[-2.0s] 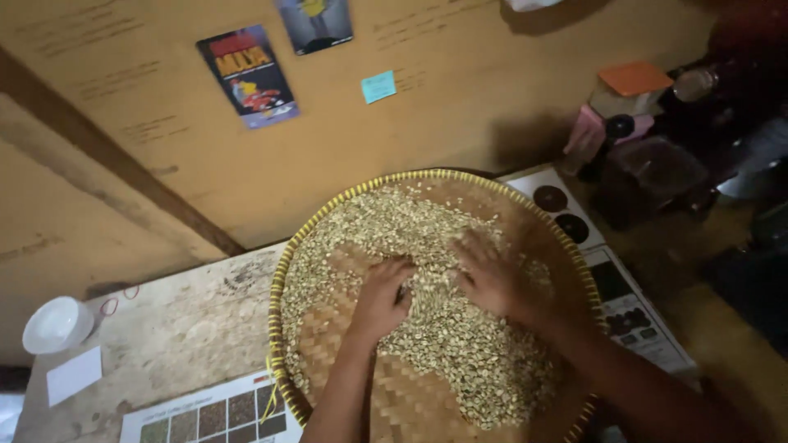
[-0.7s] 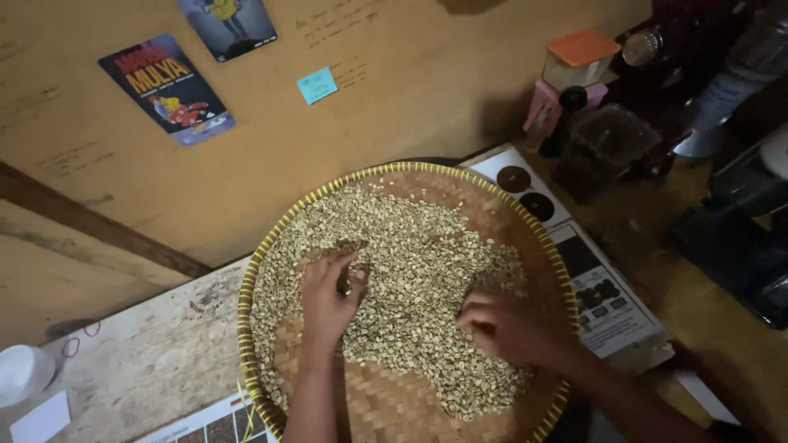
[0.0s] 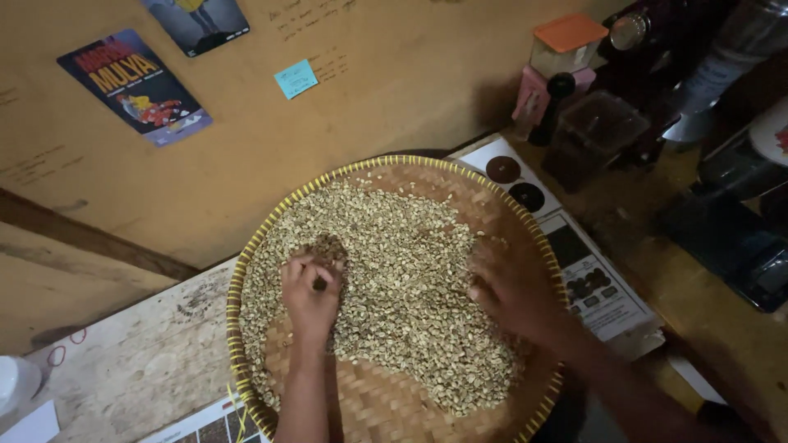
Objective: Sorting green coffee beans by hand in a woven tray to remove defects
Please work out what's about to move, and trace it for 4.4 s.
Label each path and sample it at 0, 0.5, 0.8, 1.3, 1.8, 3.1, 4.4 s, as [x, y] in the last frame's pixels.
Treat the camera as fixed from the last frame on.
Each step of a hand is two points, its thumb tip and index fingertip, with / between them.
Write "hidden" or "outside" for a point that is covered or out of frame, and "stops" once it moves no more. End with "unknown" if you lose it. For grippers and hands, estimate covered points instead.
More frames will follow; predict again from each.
left hand: [341, 267]/[329, 278] [366, 275]/[357, 250] [364, 271]/[356, 254] [359, 266]/[352, 252] [360, 268]/[354, 252] [356, 268]/[353, 252] [318, 257]/[314, 242]
right hand: [469, 291]/[467, 271] [446, 313]/[436, 299] [411, 300]/[417, 305] [411, 301]/[413, 301] [417, 297]/[415, 297] [530, 235]/[527, 230] [380, 436]/[345, 403]

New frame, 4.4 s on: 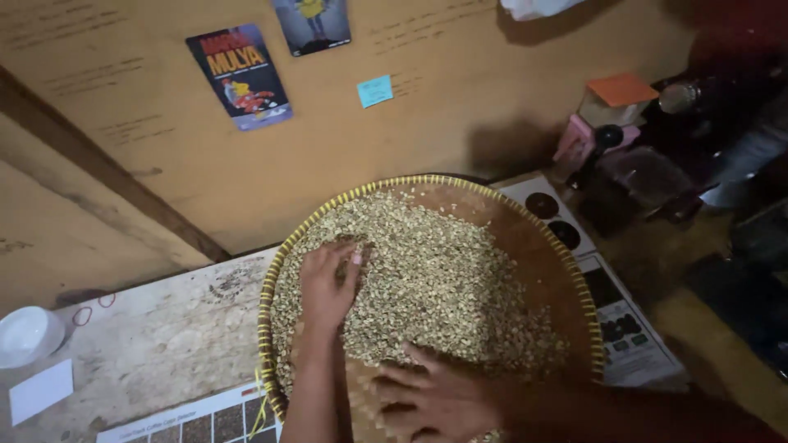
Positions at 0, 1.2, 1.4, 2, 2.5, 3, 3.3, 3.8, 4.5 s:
pile of green coffee beans: [412, 293] [415, 273] [411, 275] [409, 298] [410, 299] [411, 303] [408, 308] stops
left hand: [358, 259]/[355, 244] [307, 252]/[303, 244] [322, 255]/[316, 246] [337, 257]/[331, 246] [346, 261]/[341, 246] [345, 256]/[338, 243] [339, 254]/[333, 240] [380, 266]/[380, 251] [426, 310]/[423, 297]
right hand: outside/[368, 408] [337, 331]/[323, 303] [365, 283]/[358, 253] [430, 312]/[422, 278] [436, 346]/[415, 329] [402, 237]/[407, 213] [364, 293]/[353, 276] [435, 395]/[404, 361] [456, 320]/[449, 290]

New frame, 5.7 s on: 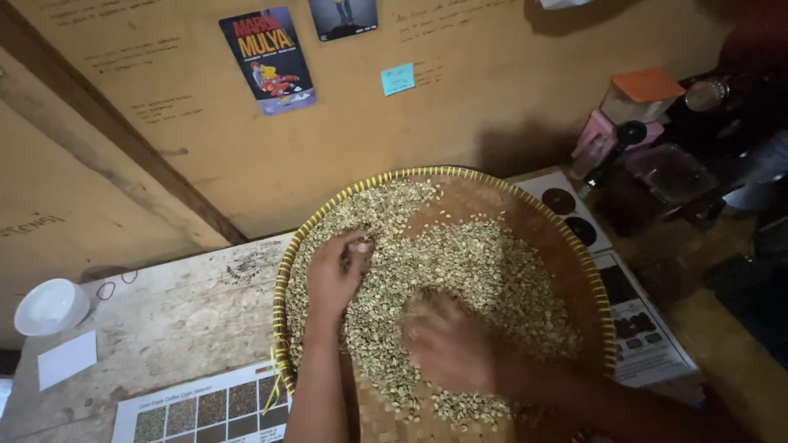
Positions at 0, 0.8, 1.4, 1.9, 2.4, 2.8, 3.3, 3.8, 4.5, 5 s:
left hand: [363, 248]/[361, 234] [347, 242]/[339, 230] [381, 252]/[373, 236] [380, 252]/[373, 237] [380, 249]/[374, 235] [379, 250]/[374, 235] [374, 249]/[373, 234] [368, 245]/[368, 232] [352, 237]/[349, 225] [350, 237]/[348, 223]
right hand: [416, 362]/[396, 339] [418, 327]/[408, 299] [445, 299]/[440, 275] [407, 290]/[410, 293] [407, 296]/[410, 295] [413, 297]/[403, 289] [602, 225]/[593, 226] [641, 261]/[626, 253] [396, 307]/[392, 271] [437, 326]/[426, 310]

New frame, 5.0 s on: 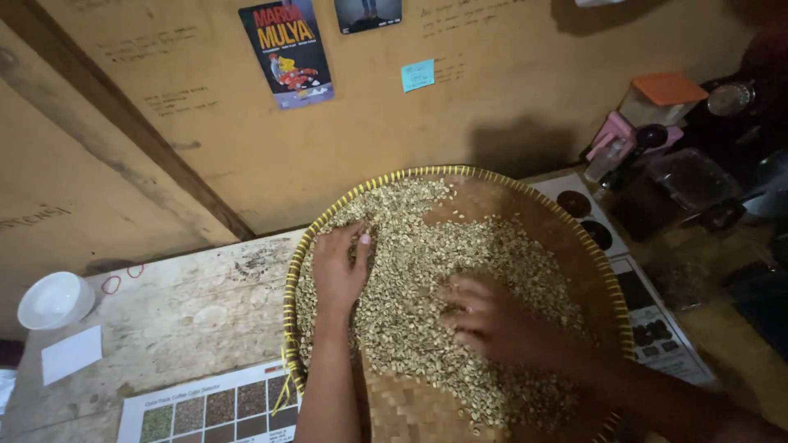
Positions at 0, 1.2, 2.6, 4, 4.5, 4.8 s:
right hand: [454, 331]/[442, 314] [420, 306]/[409, 293] [490, 303]/[492, 303] [453, 285]/[450, 247] [457, 240]/[457, 207] [416, 268]/[411, 238]

